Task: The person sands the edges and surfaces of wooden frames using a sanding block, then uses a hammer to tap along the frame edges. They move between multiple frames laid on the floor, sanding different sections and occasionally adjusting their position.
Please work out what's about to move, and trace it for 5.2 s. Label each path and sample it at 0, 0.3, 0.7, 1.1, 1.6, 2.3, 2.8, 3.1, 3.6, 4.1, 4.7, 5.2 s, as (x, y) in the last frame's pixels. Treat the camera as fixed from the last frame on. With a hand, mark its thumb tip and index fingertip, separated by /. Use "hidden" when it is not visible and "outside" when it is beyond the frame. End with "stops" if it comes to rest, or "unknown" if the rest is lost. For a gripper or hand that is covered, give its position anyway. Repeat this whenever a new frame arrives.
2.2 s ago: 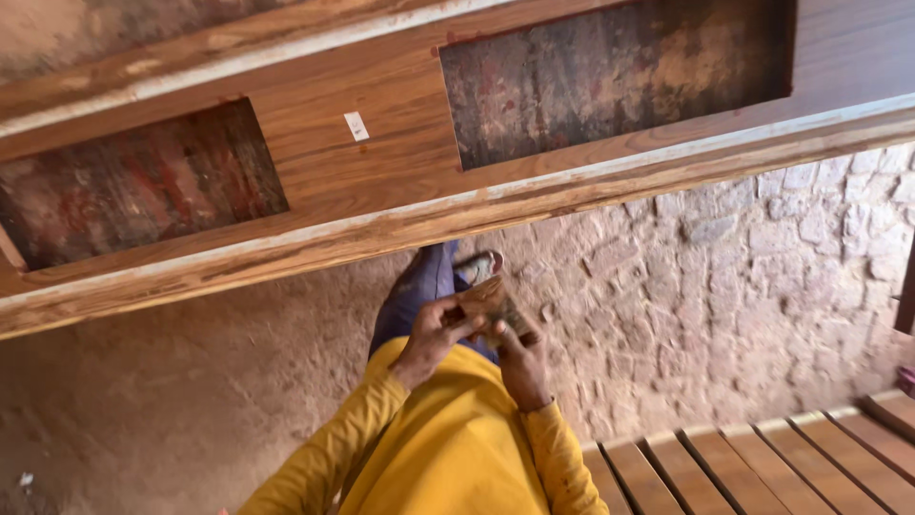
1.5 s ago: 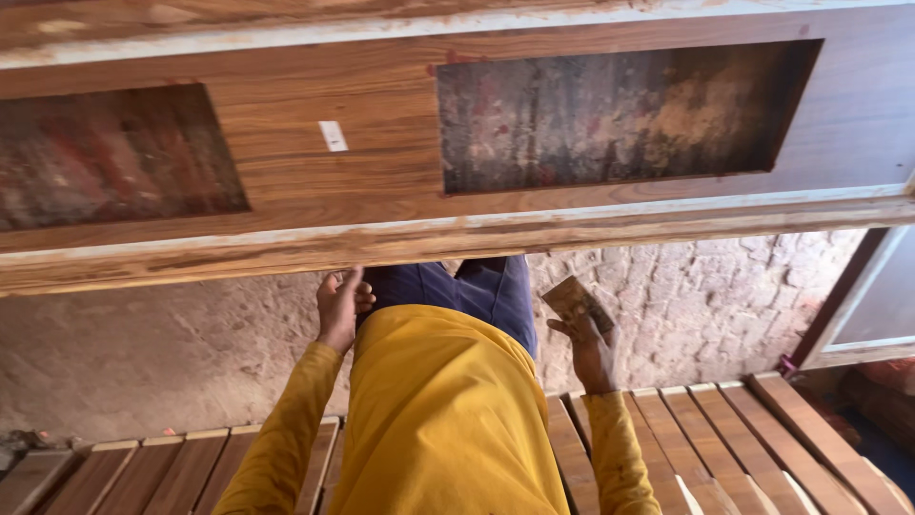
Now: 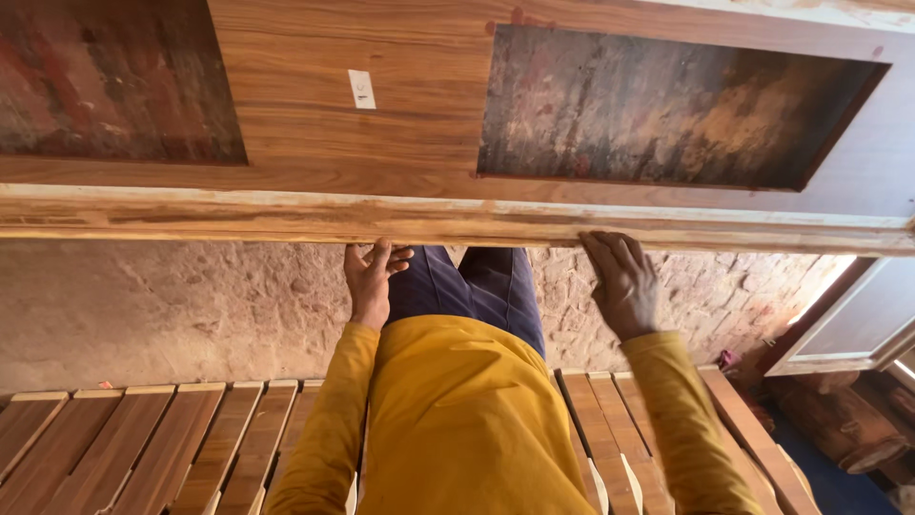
putty-stained metal scraper blade: hidden (578, 290) (573, 246) (561, 248) (544, 249) (524, 251) (510, 253) (501, 254) (465, 273) (449, 260) (569, 319) (612, 273)
left hand: (386, 241)/(375, 232) (379, 244)/(379, 241) (368, 243)/(381, 244) (368, 246)/(381, 247) (367, 243)/(379, 241) (368, 246)/(379, 244) (360, 249)/(380, 252) (360, 243)/(381, 247) (357, 248)/(380, 253) (365, 256)/(379, 262) (354, 251)/(374, 254) (419, 319)/(424, 302)
right hand: (606, 263)/(583, 238) (587, 292)/(559, 267) (584, 265)/(571, 240) (551, 270)/(534, 242) (556, 262)/(542, 238) (500, 262)/(489, 237) (518, 264)/(508, 239) (514, 261)/(492, 247) (477, 273)/(457, 253) (461, 273)/(446, 259) (582, 319)/(572, 300) (627, 279)/(605, 264)

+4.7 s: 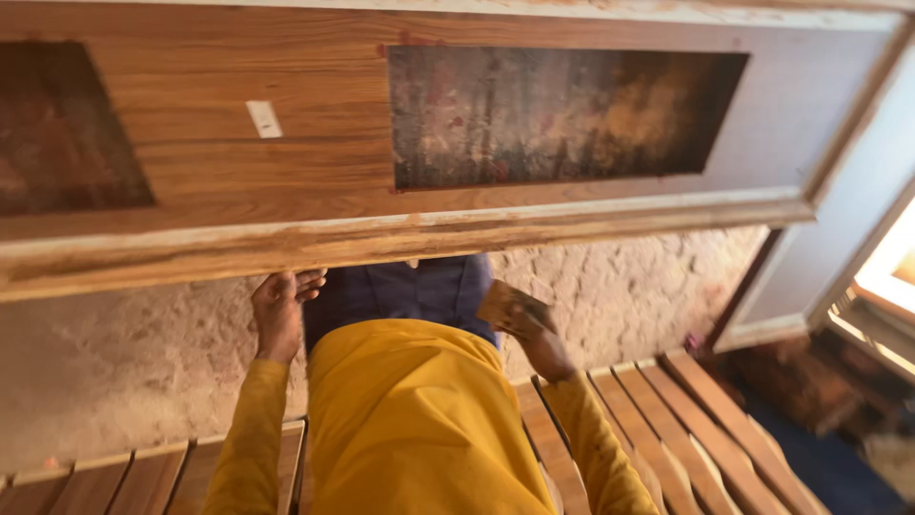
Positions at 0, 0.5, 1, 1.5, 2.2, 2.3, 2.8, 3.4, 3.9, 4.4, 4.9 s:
putty-stained metal scraper blade: (512, 308) (542, 257) (412, 265) (385, 264) (455, 253) (472, 247) (562, 224) hidden hidden (663, 363) (669, 425)
left hand: (288, 262)/(311, 263) (367, 324)/(373, 307) (448, 376)/(450, 360) (457, 373)/(460, 355) (489, 383)/(488, 366) (518, 384)/(517, 366) (612, 362)/(608, 349) (588, 361)/(585, 356) (529, 335)/(520, 337) (523, 341)/(509, 348) (640, 323)/(629, 315)
right hand: (524, 306)/(514, 289) (556, 261)/(534, 249) (437, 261)/(390, 267) (393, 260)/(362, 266) (458, 252)/(439, 256) (476, 247)/(461, 251) (572, 218)/(555, 228) (709, 245)/(678, 247) (697, 309)/(706, 289) (659, 370)/(665, 350) (679, 407)/(672, 400)

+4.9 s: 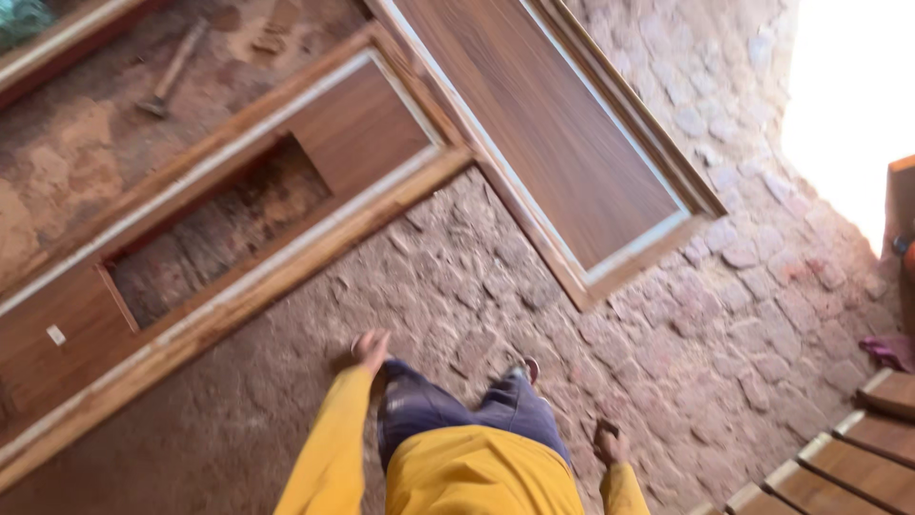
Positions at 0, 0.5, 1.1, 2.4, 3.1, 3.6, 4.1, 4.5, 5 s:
putty-stained metal scraper blade: (606, 431) (685, 370) (806, 277) (874, 139) (786, 108) (766, 120) (749, 208) (741, 223) (724, 240)
left hand: (397, 325)/(390, 326) (555, 283)/(549, 278) (572, 272)/(559, 267) (810, 232)/(781, 232) (794, 118)/(792, 132) (768, 138)/(780, 143) (758, 211)/(758, 210) (746, 225)/(751, 224) (733, 243)/(734, 243)
right hand: (593, 397)/(584, 396) (681, 362)/(673, 350) (807, 274)/(798, 270) (878, 138)/(865, 139) (817, 91)/(794, 75) (799, 81)/(775, 87) (710, 126)/(674, 130) (708, 129)/(675, 131) (716, 138)/(678, 129)

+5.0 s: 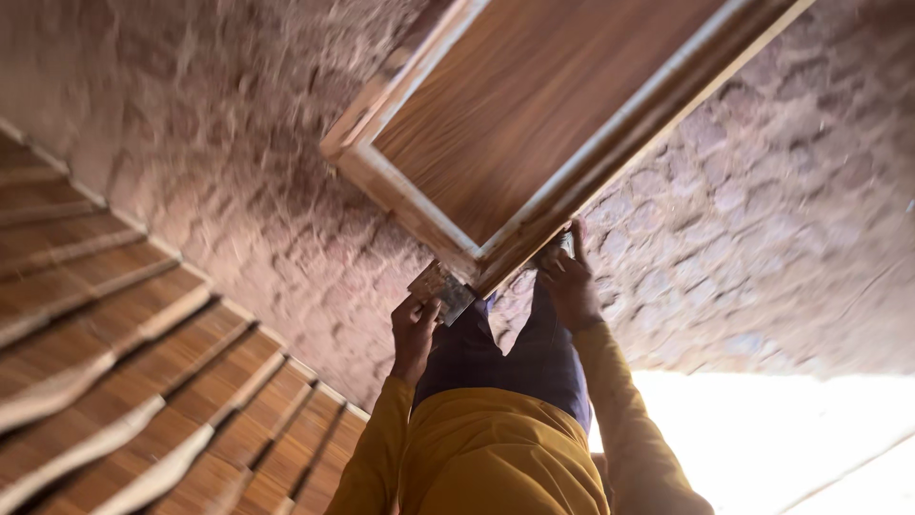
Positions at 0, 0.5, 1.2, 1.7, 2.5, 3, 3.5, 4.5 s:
putty-stained metal scraper blade: (442, 292) (435, 286) (460, 287) (475, 282) (478, 270) (546, 267) (704, 223) outside
left hand: (438, 300)/(441, 302) (431, 294)/(431, 291) (451, 292)/(449, 297) (469, 287)/(464, 293) (472, 278)/(472, 276) (542, 273)/(539, 276) (701, 229)/(694, 231) outside
right hand: (559, 263)/(576, 225) (548, 245)/(573, 220) (551, 247)/(578, 222) (558, 253)/(598, 226) (543, 243)/(565, 222) (546, 252)/(542, 232) (772, 244)/(747, 220) outside

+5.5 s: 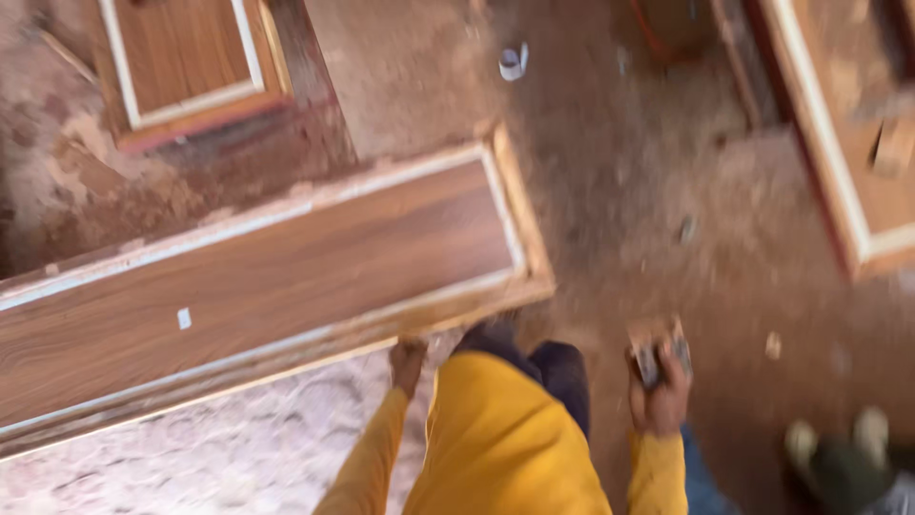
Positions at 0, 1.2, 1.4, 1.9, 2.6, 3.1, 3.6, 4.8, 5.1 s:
putty-stained metal scraper blade: (658, 348) outside outside outside outside outside outside outside outside
left hand: (420, 336)/(411, 337) (459, 98)/(440, 97) outside outside outside outside outside (190, 32)/(204, 53) (192, 34)/(209, 57)
right hand: (662, 346)/(667, 324) outside outside outside outside outside outside outside/(73, 3) outside/(78, 2)

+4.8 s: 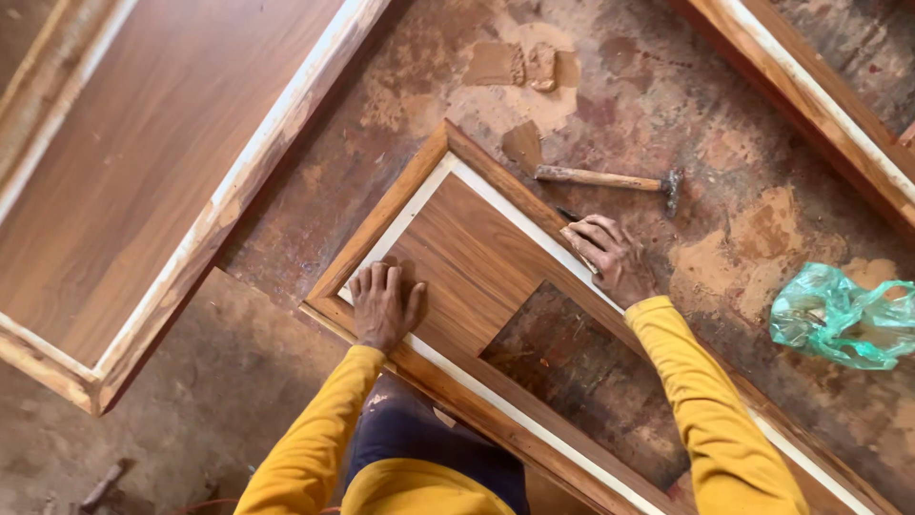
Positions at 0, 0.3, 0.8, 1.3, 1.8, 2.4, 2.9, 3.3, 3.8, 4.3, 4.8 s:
putty-stained metal scraper blade: (579, 250) (584, 261) (599, 259) (499, 161) (518, 170) (495, 163) (490, 185) (534, 276) (658, 353) hidden hidden
left hand: (422, 288)/(399, 275) (422, 287)/(397, 274) (421, 287)/(395, 275) (421, 290)/(396, 279) (416, 287)/(395, 275) (413, 287)/(392, 274) (411, 285)/(391, 273) (419, 287)/(398, 278) (431, 311)/(413, 290) (413, 401)/(405, 388) (414, 405)/(399, 390)
right hand: (594, 259)/(569, 234) (594, 261)/(565, 238) (610, 257)/(569, 241) (512, 166)/(478, 143) (530, 154)/(500, 140) (507, 168)/(467, 153) (517, 178)/(477, 172) (549, 278)/(539, 258) (655, 371)/(661, 347) (663, 352)/(691, 324) (630, 379)/(646, 353)

